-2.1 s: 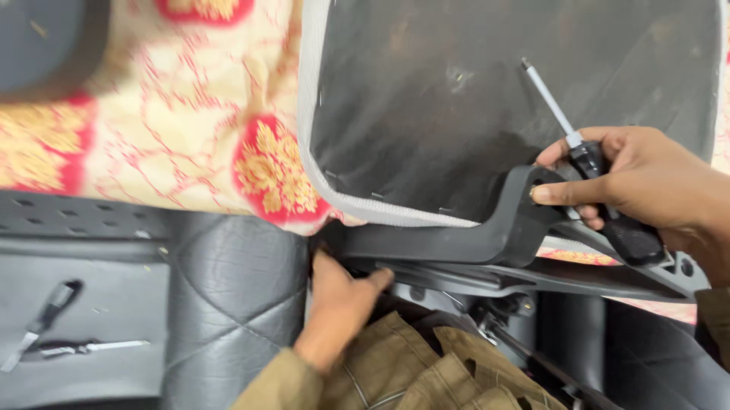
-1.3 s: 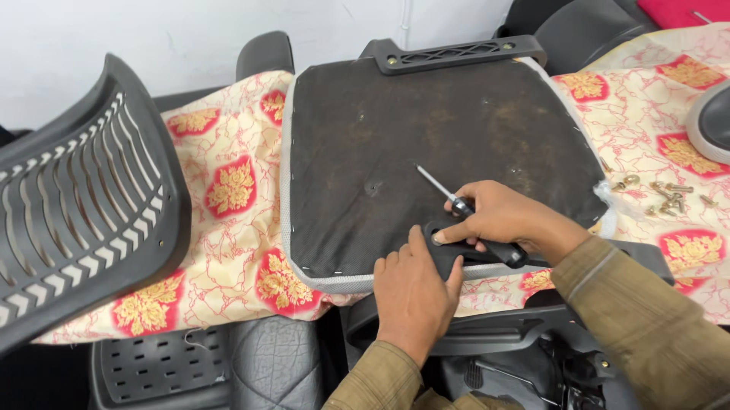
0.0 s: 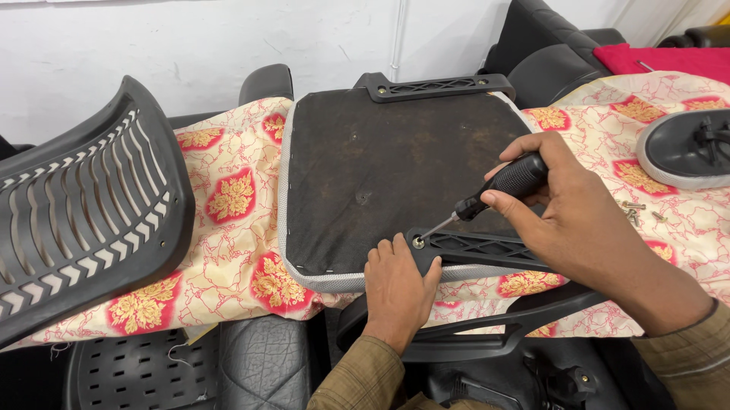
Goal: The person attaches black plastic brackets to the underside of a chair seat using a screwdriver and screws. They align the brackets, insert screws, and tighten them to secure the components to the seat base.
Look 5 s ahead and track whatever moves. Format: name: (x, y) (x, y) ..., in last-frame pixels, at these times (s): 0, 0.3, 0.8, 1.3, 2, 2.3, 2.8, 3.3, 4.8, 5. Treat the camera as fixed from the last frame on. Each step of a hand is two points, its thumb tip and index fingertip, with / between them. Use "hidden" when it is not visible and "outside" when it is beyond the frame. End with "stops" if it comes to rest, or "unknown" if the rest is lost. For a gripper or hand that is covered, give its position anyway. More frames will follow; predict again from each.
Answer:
black-handled screwdriver: (477, 204) (469, 202) (444, 195) (447, 194) (436, 192) (436, 186) (434, 198) (439, 204) (457, 193) (458, 194)
black plastic armrest bracket: (496, 249) (496, 249) (498, 251) (499, 250) (500, 250) (500, 250) (498, 251) (496, 251) (490, 256) (532, 258)
right hand: (493, 199)/(506, 160) (480, 200)/(486, 163) (440, 170)/(439, 135) (450, 165)/(433, 121) (435, 170)/(455, 150) (450, 176)/(436, 144) (450, 197)/(459, 165) (475, 212)/(452, 194) (464, 209)/(473, 185) (414, 238)/(423, 233)

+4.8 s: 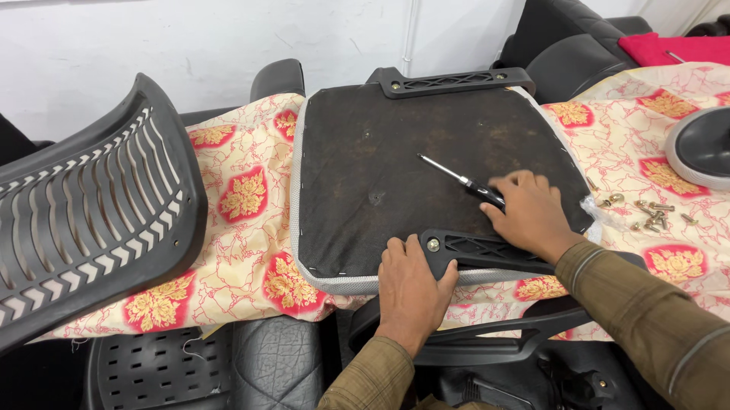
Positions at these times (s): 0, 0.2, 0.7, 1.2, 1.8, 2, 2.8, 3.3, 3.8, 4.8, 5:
black plastic armrest bracket: (511, 254) (556, 257) (548, 258) (551, 259) (554, 258) (555, 258) (559, 261) (516, 259) (520, 263) stops
brass screw: (433, 244) (432, 246) hidden hidden (437, 246) (467, 240) (572, 220) (627, 209) hidden hidden hidden
right hand: (483, 205)/(492, 180) (431, 236)/(441, 230) (435, 248)/(436, 246) (435, 249)/(436, 246) (436, 247)/(431, 245) (433, 246)/(442, 246) (442, 245)/(434, 245) (627, 205)/(633, 207) (651, 201)/(650, 196) (641, 196)/(643, 185) (641, 192)/(644, 185)

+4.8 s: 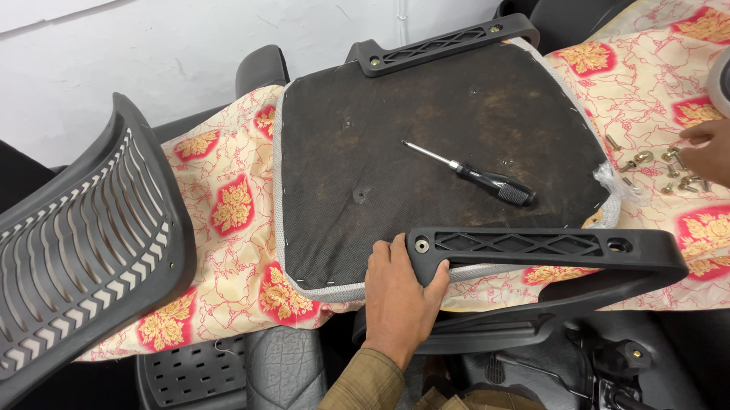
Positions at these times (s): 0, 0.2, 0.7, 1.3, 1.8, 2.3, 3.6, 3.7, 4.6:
black plastic armrest bracket: (519, 245) (521, 248) (521, 244) (534, 247) (535, 247) (538, 244) (500, 249) (493, 248) (527, 225)
brass screw: (673, 154) (669, 153) (551, 155) (423, 243) (421, 243) (424, 246) hidden hidden hidden
left hand: (445, 266)/(401, 238) (445, 268)/(403, 240) (445, 265)/(400, 236) (447, 265)/(404, 235) (449, 264)/(403, 234) (454, 265)/(404, 238) (456, 268)/(412, 226) (455, 267)/(409, 223) (411, 317)/(400, 306)
right hand: (665, 143)/(668, 130) (666, 139)/(669, 129) (574, 146)/(571, 140) (434, 242)/(430, 235) (426, 252)/(419, 244) (430, 244)/(428, 243) (439, 249)/(446, 240) (441, 248)/(443, 242) (451, 234)/(453, 230)

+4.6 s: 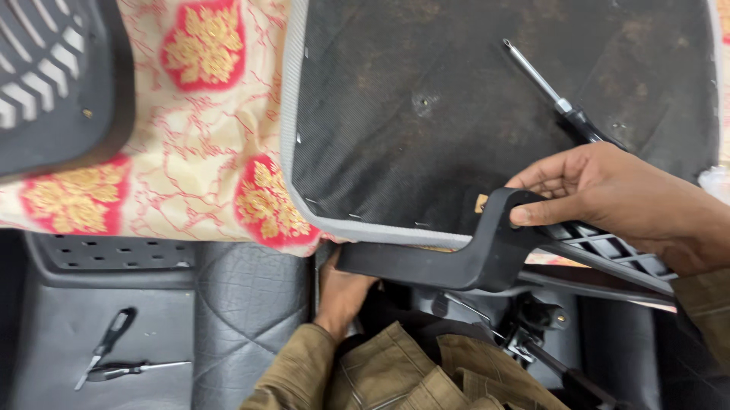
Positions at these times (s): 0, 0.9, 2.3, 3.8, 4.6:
black plastic armrest bracket: (593, 245) (582, 227) (581, 230) (549, 228) (526, 237)
brass screw: hidden hidden (499, 206) (540, 190) hidden
left hand: (385, 263)/(374, 243) (379, 269)/(360, 250) (379, 273)/(351, 253) (376, 274)/(356, 259) (375, 272)/(348, 257)
right hand: (511, 218)/(506, 208) (512, 199)/(495, 202) (537, 199)/(527, 187) (561, 182)/(544, 170) unknown

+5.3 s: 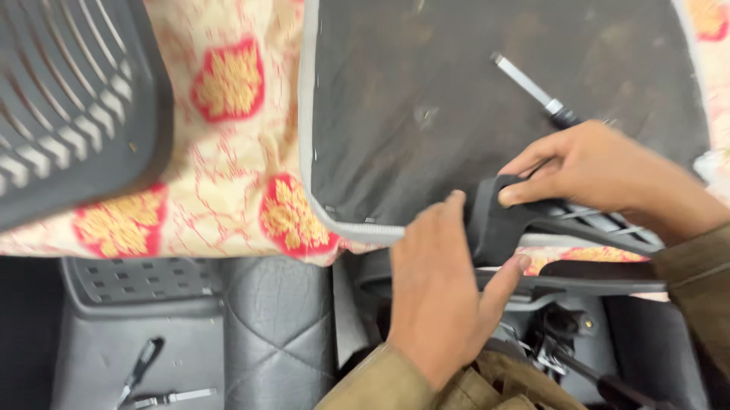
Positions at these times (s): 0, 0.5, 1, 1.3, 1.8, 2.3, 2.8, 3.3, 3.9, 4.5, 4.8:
black-handled screwdriver: (565, 120) (565, 120) (565, 120) (565, 120) (561, 125) (653, 147) (637, 161) (648, 157) (622, 177) (642, 140) (646, 139)
black plastic armrest bracket: (582, 220) (623, 239) (624, 245) (622, 244) (642, 239) stops
brass screw: hidden (508, 201) (510, 195) (512, 195) (514, 195) (514, 195) (514, 195) (516, 197) (523, 196) (545, 205) (544, 205)
left hand: (509, 262)/(447, 197) (534, 244)/(480, 191) (531, 243)/(479, 188) (531, 241)/(479, 186) (532, 240)/(480, 185) (531, 240)/(480, 186) (529, 241)/(476, 187) (527, 239)/(475, 187) (537, 239)/(480, 185) (532, 240)/(484, 184) (534, 239)/(486, 183)
right hand: (507, 199)/(507, 181) (507, 199)/(505, 181) (502, 199)/(502, 179) (503, 198)/(503, 178) (597, 165)/(623, 136) outside outside outside outside outside outside

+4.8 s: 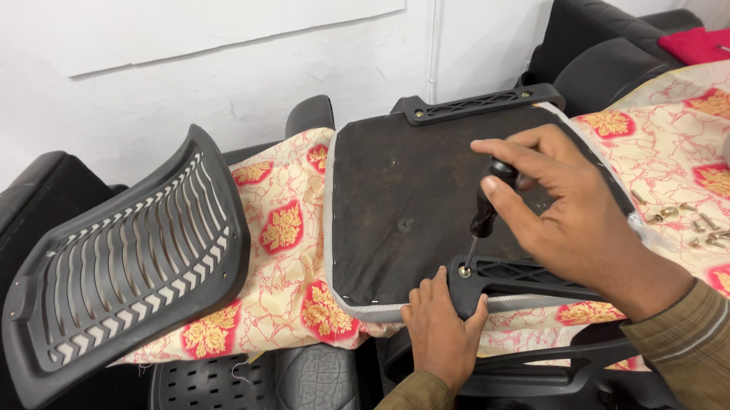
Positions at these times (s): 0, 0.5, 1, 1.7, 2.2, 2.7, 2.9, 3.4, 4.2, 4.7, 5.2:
black-handled screwdriver: (485, 215) (468, 221) (469, 224) (475, 224) (476, 223) (461, 213) (468, 213) (475, 213) (479, 206) (470, 204) (470, 201)
brass screw: (464, 271) (463, 271) (463, 271) (465, 271) (470, 275) (454, 266) stops
right hand: (485, 192)/(472, 151) (466, 202)/(451, 168) (463, 206)/(459, 171) (470, 204)/(475, 177) (467, 196)/(472, 168) (461, 191)/(461, 157) (457, 181)/(479, 156) (464, 184)/(476, 165) (479, 191)/(465, 155) (455, 189)/(465, 160) (457, 185)/(484, 155)

